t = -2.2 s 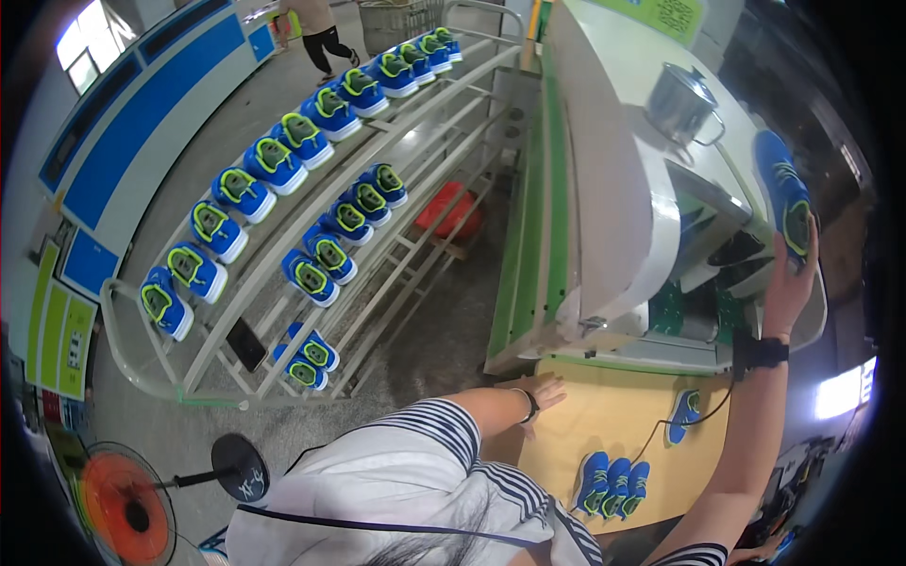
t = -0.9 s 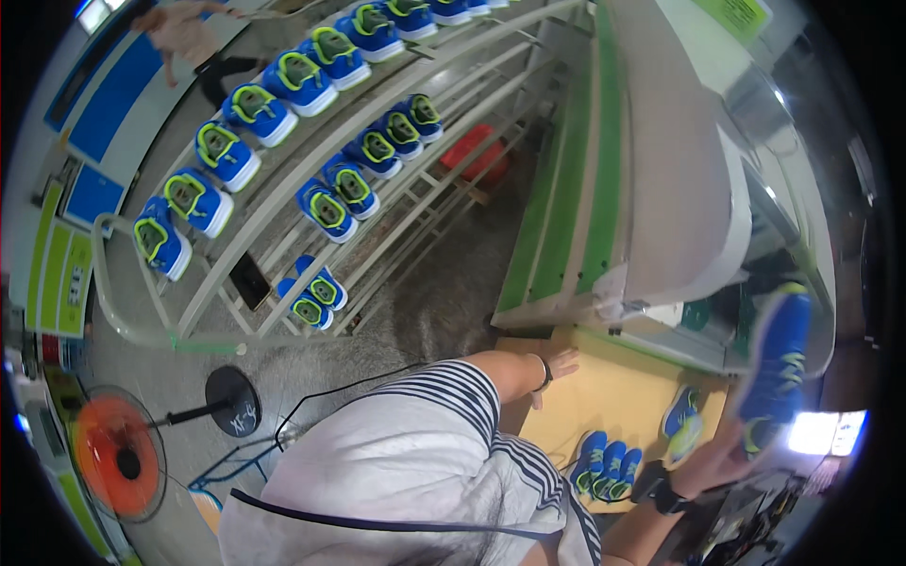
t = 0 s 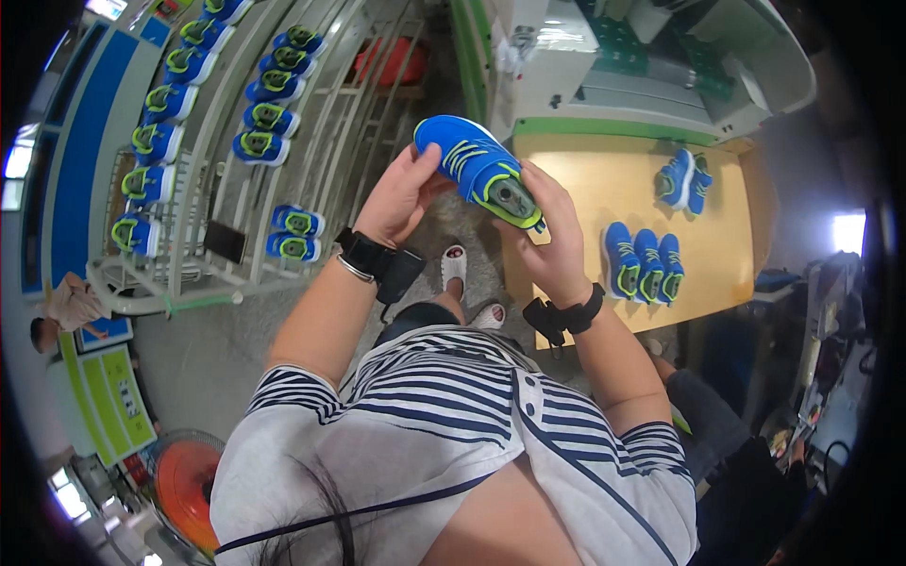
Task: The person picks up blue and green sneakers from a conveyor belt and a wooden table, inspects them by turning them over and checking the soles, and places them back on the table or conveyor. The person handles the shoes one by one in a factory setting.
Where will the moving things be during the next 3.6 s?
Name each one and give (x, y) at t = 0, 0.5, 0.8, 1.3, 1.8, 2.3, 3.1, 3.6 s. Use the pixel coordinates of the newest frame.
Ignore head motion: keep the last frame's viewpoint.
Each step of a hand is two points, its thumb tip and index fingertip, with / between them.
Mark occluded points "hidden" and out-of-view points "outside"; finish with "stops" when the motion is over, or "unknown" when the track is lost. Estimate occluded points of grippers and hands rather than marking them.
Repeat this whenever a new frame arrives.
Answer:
blue and green sneaker: (478, 170) (370, 159) (332, 139) (333, 89) (337, 87) (321, 95) (360, 125) (349, 7)
left hand: (434, 141)/(453, 138) (329, 144)/(352, 141) (303, 127)/(330, 127) (324, 102)/(332, 82) (320, 101)/(340, 81) (314, 110)/(318, 83) (323, 155)/(329, 136) (267, 129)/(249, 114)
right hand: (503, 223)/(523, 170) (396, 200)/(392, 141) (339, 167)/(334, 109) (348, 110)/(325, 61) (335, 99)/(327, 60) (324, 116)/(304, 72) (369, 128)/(368, 97) (351, 12)/outside

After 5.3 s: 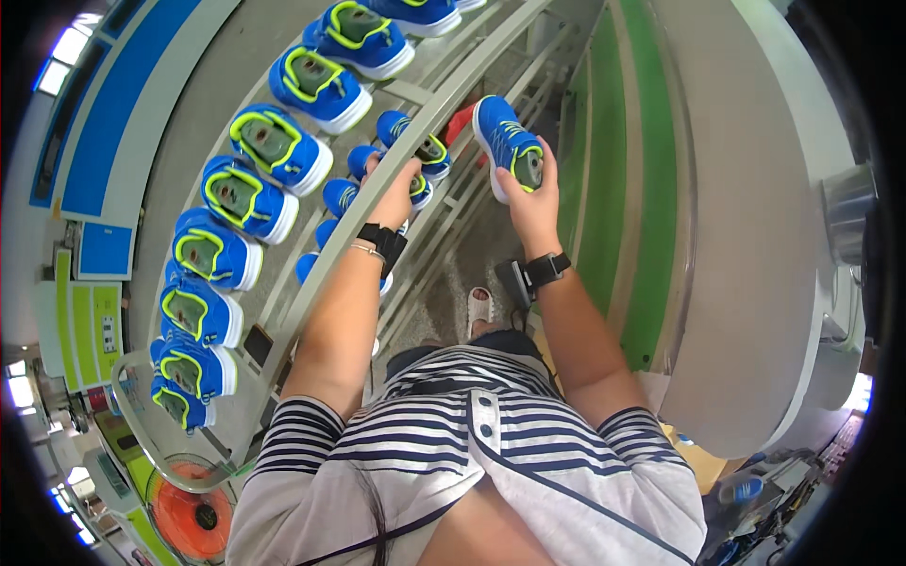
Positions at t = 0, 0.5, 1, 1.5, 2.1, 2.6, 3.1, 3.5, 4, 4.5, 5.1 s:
blue and green sneaker: (508, 144) (543, 143) (460, 146) (372, 176) (382, 169) (384, 176) (370, 187) (375, 186) (397, 198) stops
blue and green sneaker: (394, 174) (450, 96) (457, 87) (457, 87) (457, 87) (457, 87) (457, 87) (457, 87) (457, 87) (457, 87) hidden
blue and green sneaker: (415, 143) (472, 75) (480, 63) (480, 63) (480, 63) (480, 63) (480, 63) (480, 63) (480, 63) (480, 63) hidden
left hand: (414, 179)/(420, 166) (463, 112)/(474, 94) (415, 191)/(397, 170) (377, 226)/(353, 201) (385, 251)/(357, 214) (388, 294)/(360, 251) (400, 302)/(382, 264) (387, 288)/(374, 257) (424, 315)/(420, 283) (395, 350)/(392, 346) (670, 413)/(667, 388)
right hand: (501, 172)/(538, 140) (527, 164)/(568, 142) (457, 177)/(481, 128) (387, 206)/(389, 168) (400, 187)/(400, 156) (410, 196)/(414, 163) (384, 211)/(374, 188) (400, 219)/(394, 199) (475, 379)/(475, 362) (576, 496)/(583, 492) (632, 479)/(652, 475)

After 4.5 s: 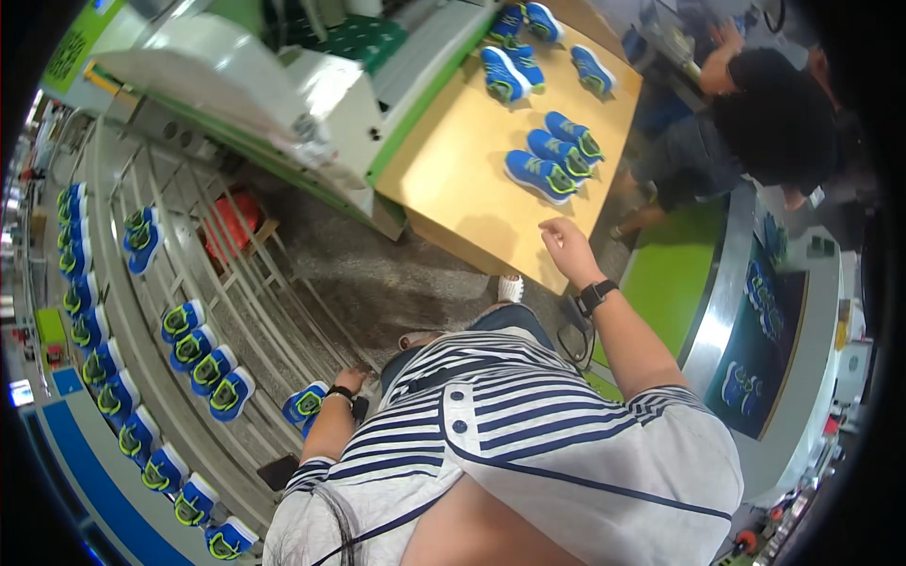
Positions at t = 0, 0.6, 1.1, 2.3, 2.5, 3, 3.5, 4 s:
blue and green sneaker: (573, 137) (566, 138) (561, 144) outside outside hidden hidden hidden
blue and green sneaker: (504, 75) (504, 75) (463, 138) (350, 14) (346, 4) stops
blue and green sneaker: (525, 67) (525, 67) (525, 67) (525, 67) (525, 67) (534, 92) (518, 100) (530, 18)
blue and green sneaker: (593, 71) (593, 71) (593, 71) (593, 71) (591, 74) (581, 125) (560, 124) (503, 67)
left hand: (364, 375)/(364, 375) (482, 106)/(457, 107) (456, 163)/(424, 136) (374, 38)/(325, 25) (512, 77)/(479, 45) (516, 107)/(506, 79) (595, 133)/(552, 117) (511, 79)/(479, 61)
right hand: (546, 230)/(545, 221) (566, 158)/(574, 134) (566, 167)/(574, 134) (510, 30)/(507, 2) (589, 94)/(591, 62) (595, 107)/(582, 105) (540, 109)/(518, 92) (544, 26)/(535, 18)

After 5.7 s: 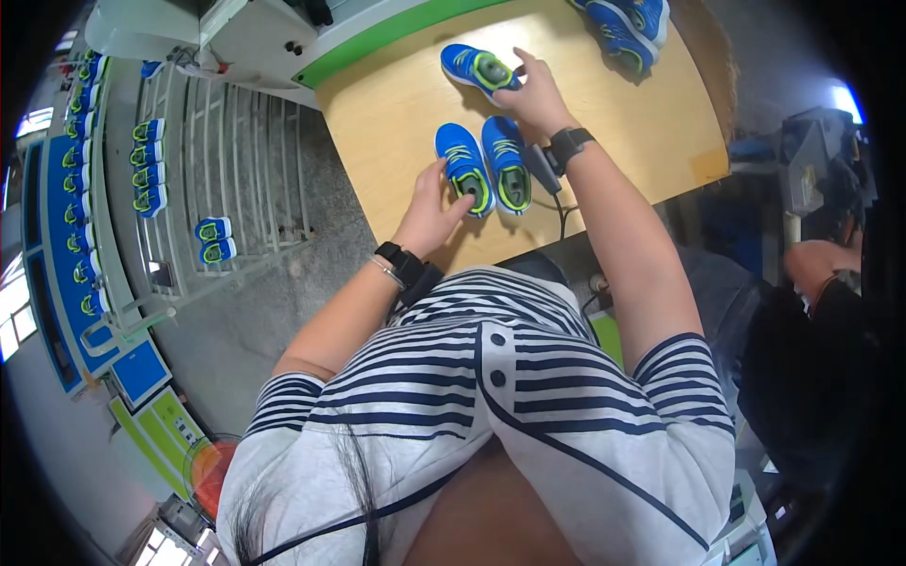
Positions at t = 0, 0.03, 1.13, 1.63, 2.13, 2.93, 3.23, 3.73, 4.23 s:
blue and green sneaker: (620, 35) (620, 35) (573, 54) (441, 78) outside outside outside hidden hidden
blue and green sneaker: (478, 71) (476, 69) (549, 164) (550, 159) outside hidden hidden hidden hidden
blue and green sneaker: hidden hidden hidden outside outside (548, 60) (514, 63) (427, 103) outside
left hand: (472, 199)/(441, 158) (476, 199)/(444, 157) (435, 168)/(405, 135) (473, 115)/(433, 66) outside (411, 170)/(406, 146) (453, 137)/(440, 105) (445, 111)/(414, 69) (400, 11)/outside
right hand: (496, 92)/(518, 56) (493, 95)/(509, 55) (562, 70)/(565, 78) (539, 194)/(564, 139) outside (538, 57)/(556, 25) (506, 68)/(543, 56) (494, 221)/(515, 145) (508, 196)/(519, 141)

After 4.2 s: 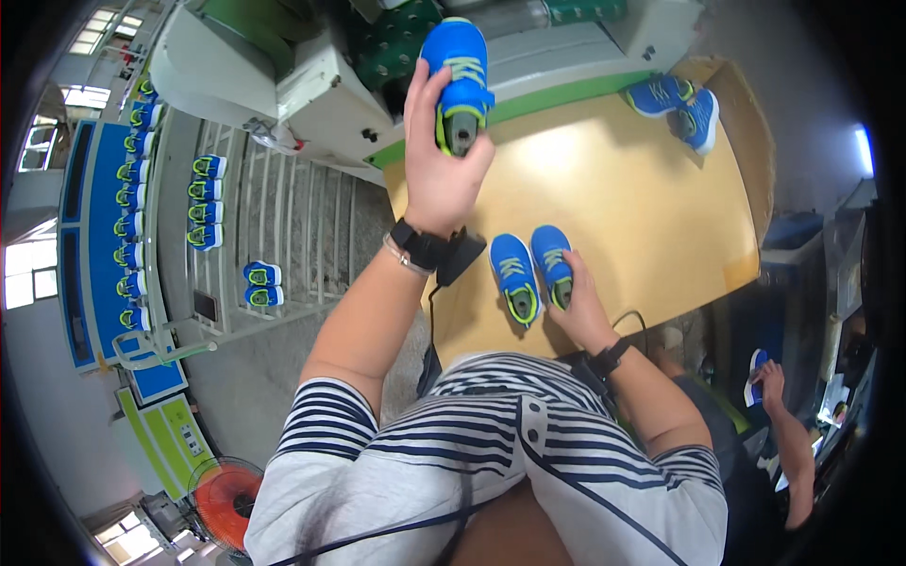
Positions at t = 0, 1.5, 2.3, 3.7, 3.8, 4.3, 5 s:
blue and green sneaker: (457, 82) outside hidden hidden hidden hidden hidden
blue and green sneaker: hidden (608, 217) (550, 268) stops
blue and green sneaker: hidden hidden hidden (595, 130) (568, 162) (503, 184) (574, 222)
right hand: (553, 302)/(568, 252) (628, 201)/(644, 191) (548, 307)/(564, 259) (611, 162)/(620, 135) (593, 177)/(591, 148) (543, 311)/(556, 246) (604, 183)/(581, 172)

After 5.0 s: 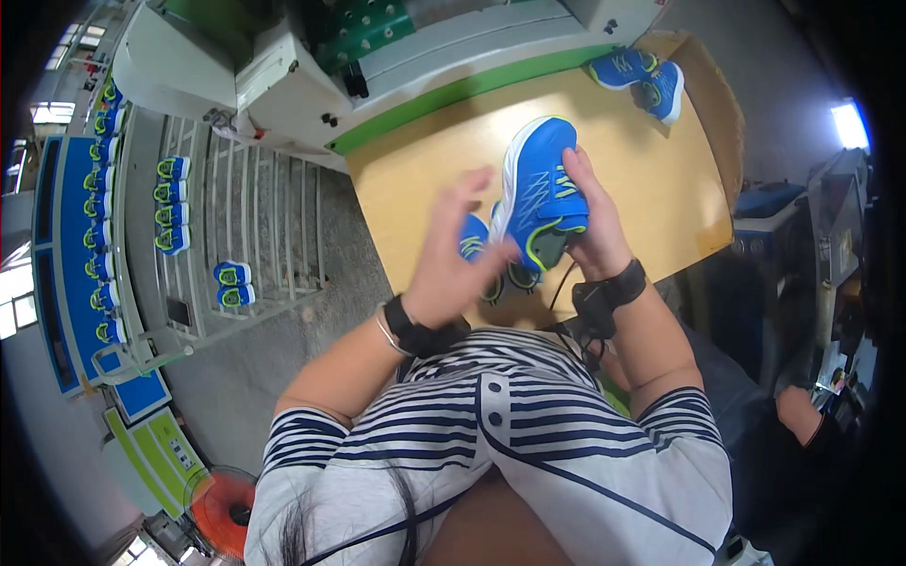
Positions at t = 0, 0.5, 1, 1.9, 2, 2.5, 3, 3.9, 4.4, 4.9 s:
blue and green sneaker: (524, 275) (524, 275) (524, 275) (524, 275) (524, 275) (513, 239) (519, 267) (519, 267) (527, 230) outside
blue and green sneaker: (542, 191) (518, 240) (519, 248) (495, 221) (470, 207) (448, 183) (480, 213) (468, 225) outside outside
left hand: (513, 248)/(487, 171) (474, 220)/(493, 227) (479, 234)/(492, 240) (497, 281)/(465, 194) (488, 272)/(452, 190) (470, 245)/(422, 168) (492, 278)/(448, 198) (483, 283)/(452, 211) (383, 8)/outside (432, 91)/(382, 53)
right hand: (571, 150)/(547, 142) (525, 192)/(518, 160) (524, 207)/(513, 171) (541, 184)/(523, 167) (540, 189)/(517, 168) (511, 271)/(522, 223) (518, 201)/(494, 219) (493, 238)/(490, 232) (541, 256)/(548, 202) outside

